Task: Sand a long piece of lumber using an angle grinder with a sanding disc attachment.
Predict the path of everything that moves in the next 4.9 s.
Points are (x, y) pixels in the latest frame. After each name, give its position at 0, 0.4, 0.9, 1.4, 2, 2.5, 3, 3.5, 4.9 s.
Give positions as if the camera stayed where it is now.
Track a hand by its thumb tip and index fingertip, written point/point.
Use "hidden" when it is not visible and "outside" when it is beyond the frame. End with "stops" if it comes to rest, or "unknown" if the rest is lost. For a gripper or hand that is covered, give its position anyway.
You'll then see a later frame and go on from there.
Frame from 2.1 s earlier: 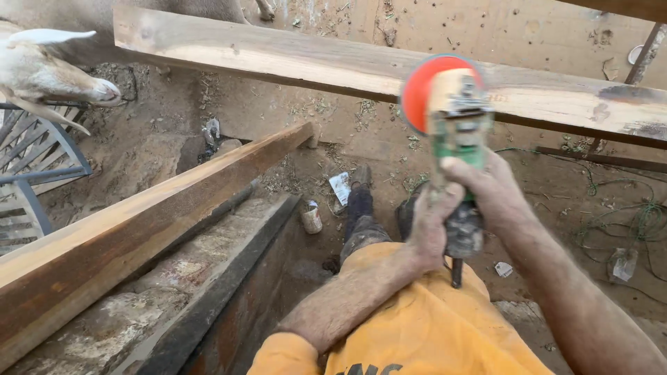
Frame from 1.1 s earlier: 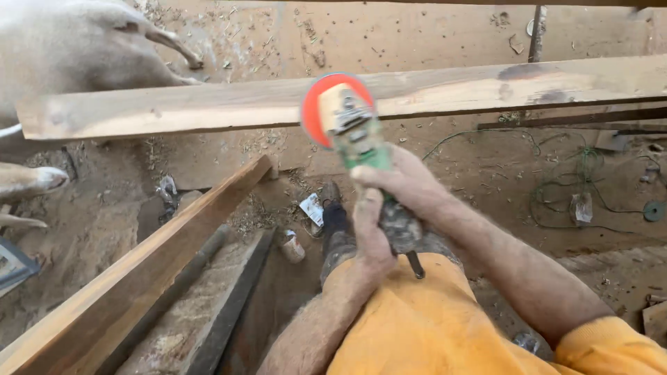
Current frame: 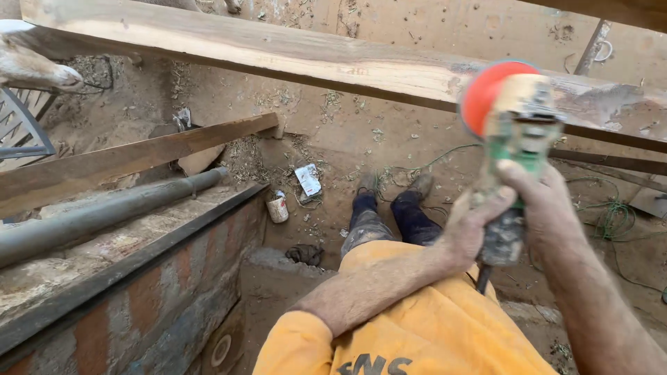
green angle grinder with orange sanding disc: (513, 151) (470, 142) (409, 139) (422, 155) (403, 148) (547, 189) (553, 174) (477, 163) (576, 190)
left hand: (504, 192)/(510, 192) (462, 180)/(476, 178) (413, 175)/(431, 168) (426, 197)/(441, 188) (397, 182)/(422, 183) (540, 228)/(543, 216) (538, 217)/(544, 216) (469, 206)/(484, 195) (567, 238)/(567, 233)
right hand: (503, 166)/(495, 161) (462, 157)/(457, 153) (408, 151)/(409, 142) (420, 178)/(422, 165) (394, 163)/(397, 150) (541, 208)/(527, 193) (541, 193)/(531, 182) (470, 184)/(464, 169) (567, 216)/(554, 205)

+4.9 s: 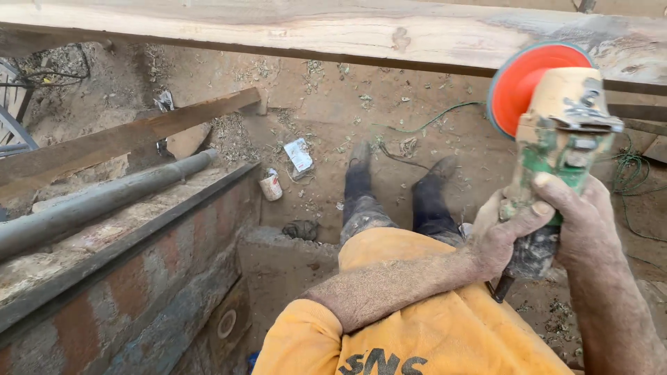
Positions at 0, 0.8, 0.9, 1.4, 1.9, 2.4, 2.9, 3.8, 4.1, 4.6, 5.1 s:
green angle grinder with orange sanding disc: (550, 154) (413, 93) (466, 97) outside (356, 95) (587, 120) (582, 126) outside (422, 117) (609, 151) (429, 129)
left hand: (537, 208)/(542, 201) (407, 141)/(440, 134) (459, 146)/(480, 137) (657, 185)/(646, 189) (365, 141)/(412, 132) (575, 171)/(574, 167) (563, 177)/(570, 175) (650, 207)/(631, 213) (431, 170)/(453, 168) (594, 199)/(598, 204) (433, 180)/(452, 171)
right hand: (539, 184)/(529, 172) (397, 117)/(406, 102) (448, 122)/(449, 109) (664, 157)/(640, 148) (358, 120)/(376, 105) (578, 140)/(568, 129) (567, 143)/(558, 139) outside/(644, 163) (415, 148)/(420, 127) (591, 174)/(577, 163) (419, 156)/(424, 138)

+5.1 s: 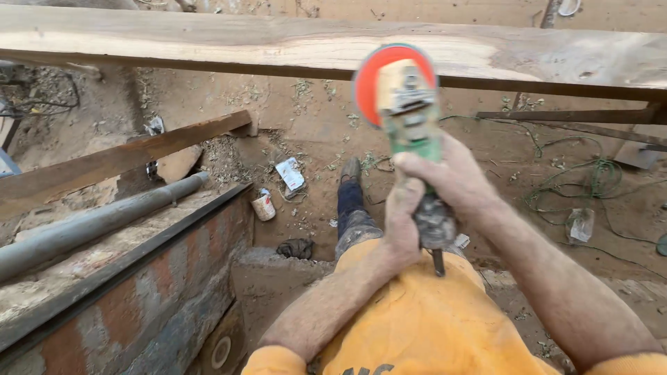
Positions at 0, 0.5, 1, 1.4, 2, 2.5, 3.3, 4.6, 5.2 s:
green angle grinder with orange sanding disc: (413, 135) (531, 154) (635, 176) outside (583, 182) (550, 178) outside outside outside
left hand: (420, 182)/(437, 174) (521, 203)/(520, 198) (570, 257)/(550, 182) (477, 114)/(476, 48) (338, 85)/(362, 19) (342, 82)/(361, 21) (344, 86)/(358, 26) (325, 93)/(344, 35) (333, 91)/(348, 33)
right hand: (405, 160)/(409, 145) (526, 171)/(514, 162) (613, 198)/(603, 180) outside (555, 179)/(599, 189) (525, 179)/(574, 186) outside outside outside

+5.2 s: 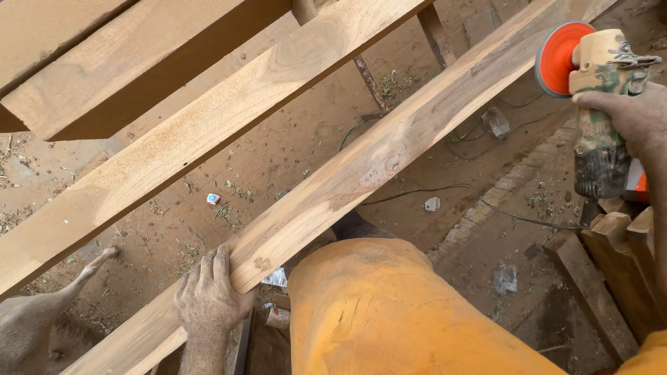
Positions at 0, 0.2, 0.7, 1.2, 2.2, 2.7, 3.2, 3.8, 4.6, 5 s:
green angle grinder with orange sanding disc: (601, 102) (507, 170) (582, 80) (451, 181) (417, 236) (499, 171) (618, 61) (562, 114) outside (601, 80)
left hand: (248, 287)/(221, 247) (248, 283)/(222, 246) (252, 277)/(225, 243) (254, 283)/(226, 241) (257, 278)/(226, 239) (264, 279)/(230, 232) (336, 220)/(306, 176) (329, 228)/(299, 189) stops
right hand: (573, 106)/(588, 104) (488, 188)/(512, 167) (559, 86)/(571, 79) (439, 201)/(466, 172) (408, 253)/(436, 223) (475, 180)/(499, 170) (591, 68)/(603, 60) (555, 125)/(578, 109) (641, 58)/(655, 55) (576, 99)/(599, 91)

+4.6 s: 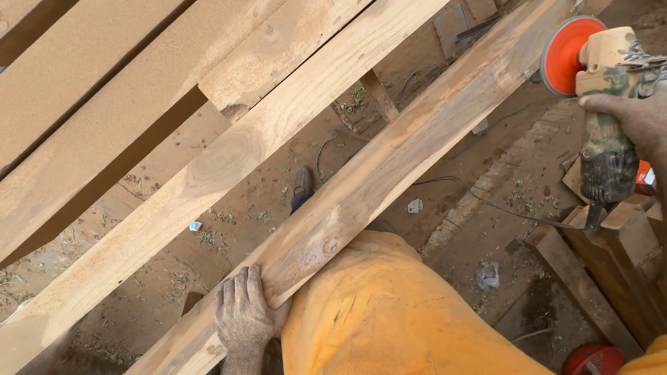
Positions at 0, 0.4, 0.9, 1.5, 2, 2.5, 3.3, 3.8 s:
green angle grinder with orange sanding disc: (607, 101) (541, 134) (594, 94) (600, 110) (541, 164) (607, 78) (632, 60) (562, 119)
right hand: (579, 110)/(596, 103) (516, 156)/(541, 141) (573, 99)/(580, 93) (575, 113)/(591, 112) (523, 179)/(547, 161) (593, 89)/(614, 77) (615, 59)/(633, 47) (551, 137)/(572, 120)

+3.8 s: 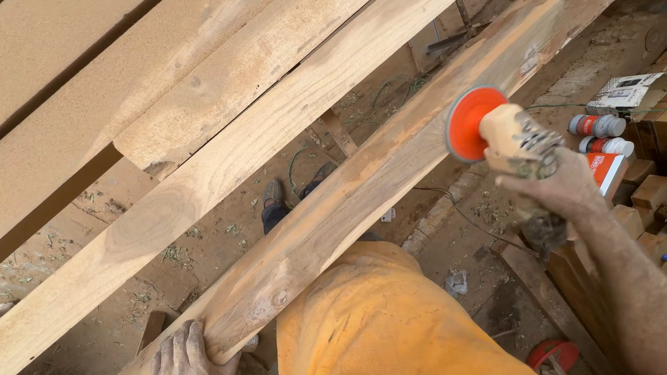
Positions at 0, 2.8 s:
green angle grinder with orange sanding disc: (519, 161) (469, 207)
left hand: (238, 335)/(197, 322) (241, 330)/(200, 307)
right hand: (509, 180)/(528, 162) (456, 226)/(478, 192)

